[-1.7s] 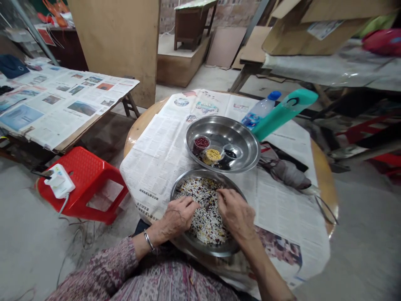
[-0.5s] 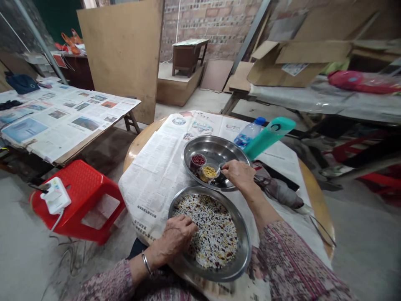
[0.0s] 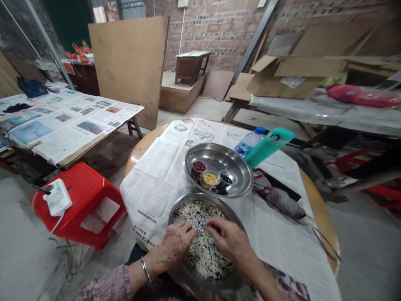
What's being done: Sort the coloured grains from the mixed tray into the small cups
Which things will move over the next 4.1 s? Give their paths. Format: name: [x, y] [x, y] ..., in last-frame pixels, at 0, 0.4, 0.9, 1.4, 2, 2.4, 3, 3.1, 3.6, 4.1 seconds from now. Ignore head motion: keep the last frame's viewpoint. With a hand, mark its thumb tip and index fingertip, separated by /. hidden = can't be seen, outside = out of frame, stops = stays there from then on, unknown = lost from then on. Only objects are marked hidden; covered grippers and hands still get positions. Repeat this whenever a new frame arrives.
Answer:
red bean: hidden hidden hidden hidden [203, 217] [204, 165] [203, 163] [204, 163] hidden hidden
left hand: [192, 239]/[195, 239] [192, 247]/[194, 240] [205, 226]/[207, 224] [190, 224]/[196, 225] [196, 219]/[197, 222] [201, 166]/[203, 167] [199, 162]/[200, 167] [200, 163]/[202, 168] [183, 226]/[188, 228] [221, 263]/[220, 256]
right hand: [207, 224]/[205, 228] [215, 227]/[213, 222] [214, 242]/[211, 233] [217, 244]/[212, 238] [227, 254]/[216, 247] [228, 252]/[217, 246] [227, 251]/[217, 246] [228, 252]/[217, 245] [227, 251]/[217, 246] [236, 252]/[229, 239]

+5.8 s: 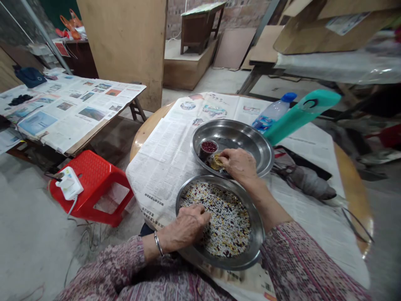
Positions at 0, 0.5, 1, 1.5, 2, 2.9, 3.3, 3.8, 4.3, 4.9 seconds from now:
black bean: hidden hidden hidden [224, 221] [247, 167] hidden hidden hidden hidden hidden
left hand: [203, 222]/[204, 222] [201, 221]/[203, 222] [206, 226]/[213, 227] [218, 222]/[219, 220] [199, 222]/[202, 223] [199, 220]/[204, 219] [197, 217]/[204, 216] [192, 215]/[202, 212] [199, 229]/[199, 224] [212, 203]/[216, 204]
right hand: [219, 157]/[218, 158] [209, 228]/[205, 231] [226, 214]/[223, 210] [229, 225]/[221, 221] [248, 169]/[245, 168] [237, 178]/[237, 180] [208, 218]/[205, 220] [194, 201]/[192, 194] [226, 235]/[225, 241] [244, 227]/[233, 216]

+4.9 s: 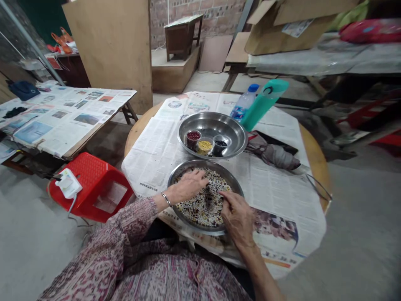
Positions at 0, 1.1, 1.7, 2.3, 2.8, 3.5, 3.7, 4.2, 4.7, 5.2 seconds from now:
red bean: hidden hidden hidden hidden hidden hidden hidden hidden [205, 174] [189, 138]
left hand: [200, 183]/[204, 185] [213, 195]/[218, 193] [205, 197]/[213, 199] [205, 204]/[202, 199] [210, 190]/[212, 183] unknown
right hand: [227, 199]/[218, 192] [238, 198]/[233, 187] [235, 198]/[232, 188] [234, 198]/[232, 189] [236, 198]/[233, 188] [233, 198]/[232, 189] [218, 196]/[221, 188] [184, 206]/[179, 202] [206, 176]/[204, 174] [192, 139]/[190, 137]

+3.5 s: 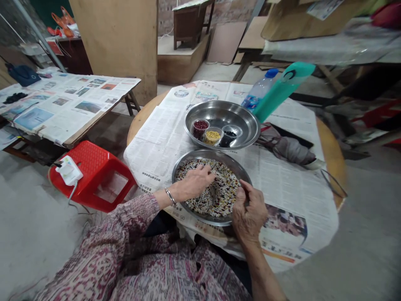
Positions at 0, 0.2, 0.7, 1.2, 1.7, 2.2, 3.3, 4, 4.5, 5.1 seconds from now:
red bean: hidden hidden hidden [211, 165] [195, 127] hidden hidden hidden hidden hidden
right hand: [241, 189]/[239, 181] [224, 188]/[227, 180] [187, 197]/[182, 192] [212, 166]/[210, 165] [198, 128]/[197, 126] [202, 134]/[201, 135] [199, 192]/[194, 191] [210, 175]/[207, 173] [186, 188]/[178, 182] [209, 194]/[204, 187]

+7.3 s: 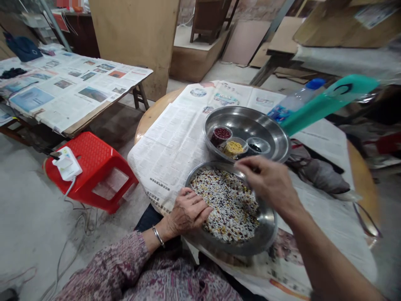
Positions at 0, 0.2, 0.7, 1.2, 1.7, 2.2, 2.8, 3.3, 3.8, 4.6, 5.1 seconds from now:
black bean: hidden hidden hidden [236, 192] [255, 155] [249, 145] hidden hidden hidden hidden hidden
left hand: [212, 209]/[205, 212] [211, 208]/[206, 211] [211, 207]/[207, 210] [211, 207]/[205, 211] [210, 207]/[205, 211] [210, 207]/[205, 211] [208, 206]/[209, 207] [208, 205]/[209, 207] [209, 218]/[219, 190] [229, 194]/[227, 180] [221, 222]/[225, 225]
right hand: [234, 167]/[232, 168] [214, 222]/[212, 228] [211, 185]/[208, 180] [236, 198]/[230, 192] [256, 157]/[249, 155] [249, 146]/[252, 148] [214, 205]/[214, 209] [225, 186]/[221, 183] [231, 203]/[234, 193] [253, 202]/[241, 189] [259, 213]/[247, 202]

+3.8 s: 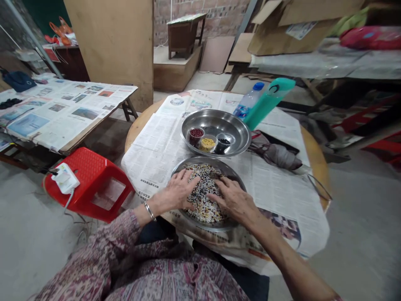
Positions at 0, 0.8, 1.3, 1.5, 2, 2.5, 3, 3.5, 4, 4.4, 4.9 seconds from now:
red bean: hidden hidden hidden hidden hidden hidden hidden hidden [203, 187] [196, 132] [197, 129]
left hand: [194, 208]/[199, 182] [208, 184]/[206, 172] [204, 208]/[208, 211] [199, 217]/[205, 222] [193, 184]/[197, 181] [222, 209]/[222, 210] [197, 190]/[200, 187] [212, 183]/[216, 181] [195, 189]/[199, 192] [194, 133]/[194, 138] [193, 131]/[194, 134]
right hand: [213, 192]/[214, 183] [227, 187]/[217, 178] [232, 196]/[223, 188] [232, 196]/[222, 188] [231, 194]/[222, 187] [239, 195]/[232, 185] [235, 193]/[231, 184] [235, 193]/[231, 185] [227, 194]/[222, 187] stops

